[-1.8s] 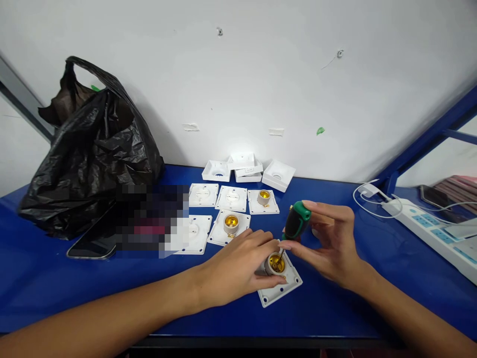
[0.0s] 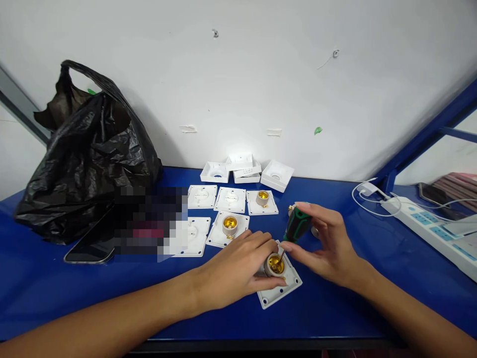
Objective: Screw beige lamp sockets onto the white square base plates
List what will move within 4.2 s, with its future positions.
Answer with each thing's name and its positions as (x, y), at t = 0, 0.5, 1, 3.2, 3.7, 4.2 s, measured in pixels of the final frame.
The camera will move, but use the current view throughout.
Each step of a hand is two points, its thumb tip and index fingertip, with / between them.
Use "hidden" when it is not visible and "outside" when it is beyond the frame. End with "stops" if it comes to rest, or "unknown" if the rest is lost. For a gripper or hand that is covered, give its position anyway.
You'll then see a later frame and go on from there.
green and black screwdriver: (296, 227) (300, 229) (302, 227) hidden (287, 214) (281, 215)
white base plate with beige lamp socket: (276, 272) (276, 272) (279, 273) (275, 264) stops
left hand: (285, 288)/(277, 263) (276, 281)/(280, 262) (284, 282)/(279, 261) (267, 263)/(273, 249) (283, 268)/(277, 245) (284, 274)/(274, 249)
right hand: (285, 245)/(298, 206) (290, 243)/(307, 210) (294, 240)/(308, 207) unknown

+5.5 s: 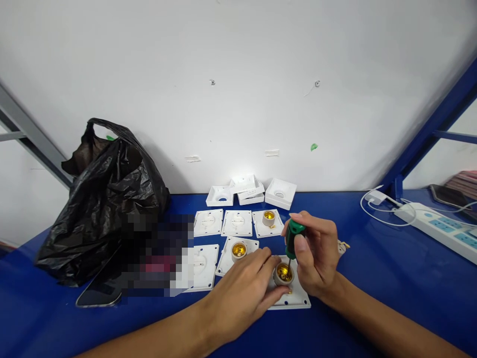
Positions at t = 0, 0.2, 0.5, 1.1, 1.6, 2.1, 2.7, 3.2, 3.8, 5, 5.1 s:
green and black screwdriver: (293, 243) (290, 223) (288, 218) (293, 232) (306, 229) (305, 231) (295, 227) (303, 229) (296, 233) stops
left hand: (285, 293)/(284, 269) (285, 289)/(284, 270) (286, 282)/(285, 267) (289, 284)/(284, 270) (287, 288)/(287, 269) (284, 295)/(287, 273) stops
right hand: (293, 242)/(293, 220) (283, 229)/(289, 206) (285, 223)/(286, 203) (287, 221)/(284, 216) (319, 224)/(297, 225) (324, 235)/(297, 226) (305, 211)/(281, 221) (307, 202)/(293, 230) (306, 217)/(286, 221) stops

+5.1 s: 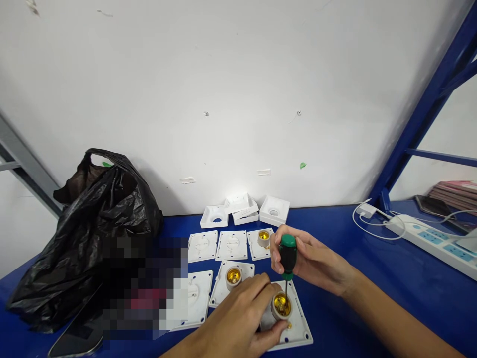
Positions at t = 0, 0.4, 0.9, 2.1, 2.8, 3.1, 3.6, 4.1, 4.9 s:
green and black screwdriver: (288, 258) (288, 257) (288, 260) (293, 261) (295, 257) (287, 260) (296, 267) (296, 263) (293, 263)
left hand: (282, 327)/(286, 302) (283, 327)/(287, 303) (285, 328)/(287, 303) (288, 321)/(288, 298) stops
right hand: (296, 241)/(277, 246) (297, 242)/(278, 247) (296, 244)/(279, 249) (301, 246)/(284, 251) (298, 230)/(288, 237) (292, 241)/(275, 241) (307, 248)/(294, 250) (306, 256)/(294, 244) (301, 242)/(290, 245)

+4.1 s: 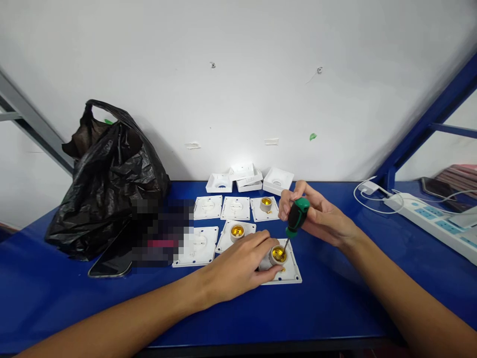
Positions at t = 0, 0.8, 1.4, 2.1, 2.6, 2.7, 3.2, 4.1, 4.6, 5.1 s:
green and black screwdriver: (296, 218) (293, 217) (295, 220) (289, 216) (294, 214) (292, 213) (283, 215) (292, 216) stops
right hand: (306, 212)/(296, 202) (303, 200)/(292, 202) (305, 206)/(293, 206) (298, 207)/(285, 199) (295, 216)/(292, 199) (290, 214)/(292, 197) (286, 206)/(279, 197) (279, 215)/(294, 199) stops

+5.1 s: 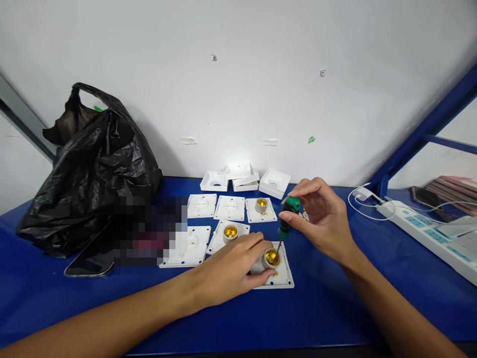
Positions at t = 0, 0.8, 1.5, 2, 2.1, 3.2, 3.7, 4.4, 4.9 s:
white base plate with beige lamp socket: (272, 264) (272, 263) (272, 263) (273, 263) (272, 263) (272, 263) (273, 271) stops
left hand: (273, 273)/(275, 253) (273, 272)/(276, 254) (274, 270)/(275, 255) (275, 271)/(276, 254) (275, 271)/(276, 254) (273, 270)/(275, 254) (272, 279)/(275, 267) stops
right hand: (277, 215)/(290, 200) (275, 210)/(288, 197) (287, 223)/(293, 210) (291, 233)/(294, 215) (293, 221)/(293, 211) (296, 225)/(289, 207) (290, 228)/(287, 205) (287, 232)/(282, 208) (285, 231)/(281, 207)

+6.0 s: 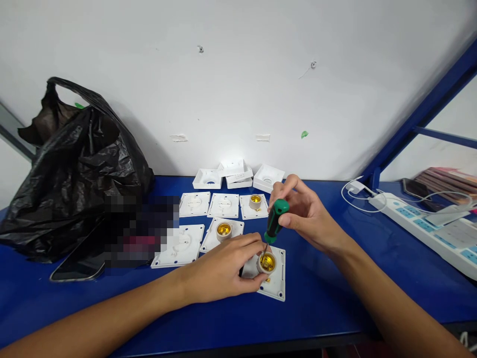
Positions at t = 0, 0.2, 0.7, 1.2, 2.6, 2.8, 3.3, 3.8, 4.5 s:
green and black screwdriver: (275, 222) (274, 222) (273, 227) (270, 233) (265, 234) (267, 231) (264, 233) (263, 233) (265, 236)
right hand: (277, 223)/(282, 205) (277, 219)/(271, 204) (283, 224)/(264, 213) (284, 227)/(269, 220) (274, 230)/(262, 216) (273, 235)/(270, 214) (272, 232)/(259, 217) (271, 231)/(256, 217) (274, 244)/(266, 221)

